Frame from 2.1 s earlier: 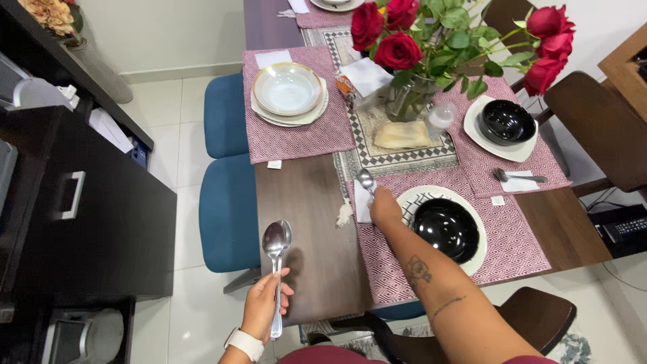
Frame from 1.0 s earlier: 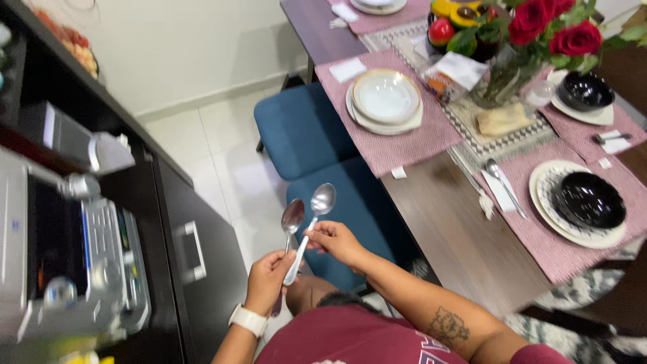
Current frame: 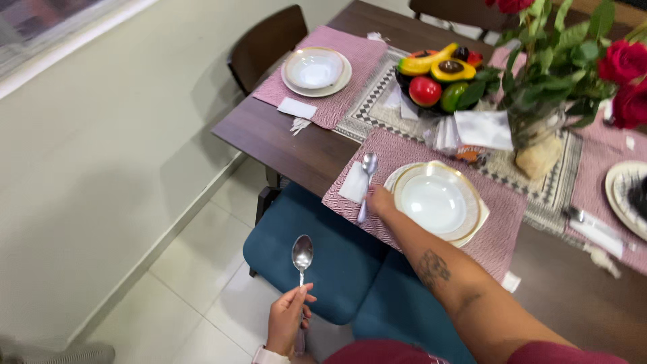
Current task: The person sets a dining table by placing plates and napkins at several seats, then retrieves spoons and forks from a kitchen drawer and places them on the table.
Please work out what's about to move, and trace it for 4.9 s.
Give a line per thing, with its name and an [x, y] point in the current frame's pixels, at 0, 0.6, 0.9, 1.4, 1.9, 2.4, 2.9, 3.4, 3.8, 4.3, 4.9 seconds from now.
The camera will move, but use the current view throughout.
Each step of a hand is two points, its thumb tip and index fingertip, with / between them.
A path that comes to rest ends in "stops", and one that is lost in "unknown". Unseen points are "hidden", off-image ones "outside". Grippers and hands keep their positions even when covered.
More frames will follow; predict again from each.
silver spoon: [366, 186] [377, 164] [377, 164] [377, 164] [377, 164] [377, 164] [377, 164] hidden hidden hidden hidden
silver spoon: [301, 284] [276, 205] [297, 199] [306, 115] [306, 97] [307, 97] [307, 97] hidden hidden hidden hidden
left hand: [303, 286]/[313, 284] [276, 205]/[286, 205] [297, 195]/[308, 201] [267, 124]/[264, 112] [275, 159]/[279, 145] [275, 167]/[281, 147] [362, 236]/[384, 225] outside outside outside outside
right hand: [365, 196]/[367, 190] [347, 188]/[353, 183] [334, 171]/[335, 169] [340, 120]/[338, 123] [338, 104]/[338, 103] [337, 154]/[343, 151] [419, 283]/[431, 278] outside outside outside outside

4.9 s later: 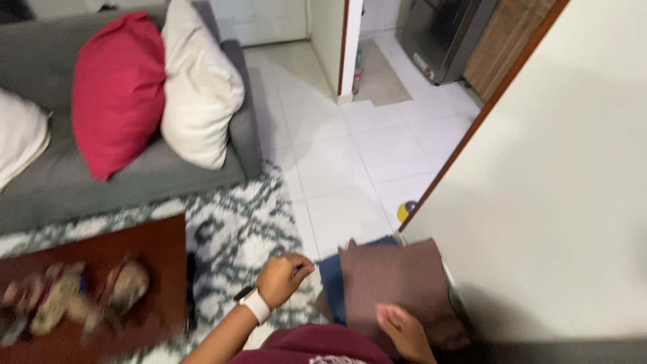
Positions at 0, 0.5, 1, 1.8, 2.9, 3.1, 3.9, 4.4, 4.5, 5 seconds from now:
bunch of forks, one orange-handled: hidden hidden hidden hidden [600, 81] [600, 81] [590, 75] [590, 76] [594, 70] [577, 62]
left hand: [315, 270]/[313, 274] [332, 165]/[332, 169] unknown
right hand: [380, 315]/[377, 306] [382, 191]/[383, 186] [425, 135]/[426, 134] [549, 87]/[550, 89] [607, 102]/[604, 102] [611, 99]/[608, 101] [611, 70]/[609, 70] [627, 63]/[630, 67] [625, 64]/[629, 71] [605, 97]/[605, 100]

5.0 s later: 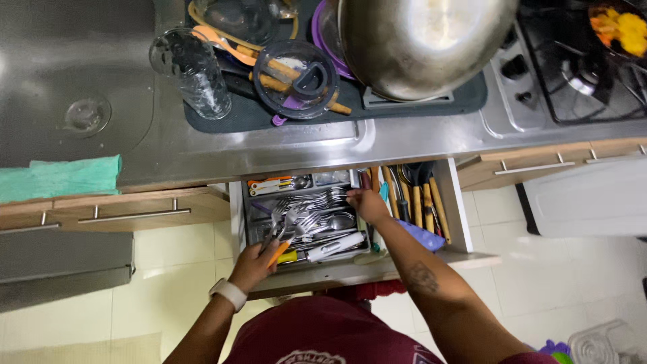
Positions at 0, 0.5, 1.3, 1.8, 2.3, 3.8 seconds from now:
bunch of forks, one orange-handled: [278, 236] [279, 239] outside outside outside hidden
left hand: [278, 238]/[281, 251] [274, 248]/[269, 272] outside outside outside outside
right hand: [344, 196]/[344, 191] [353, 184]/[346, 183] outside outside outside outside

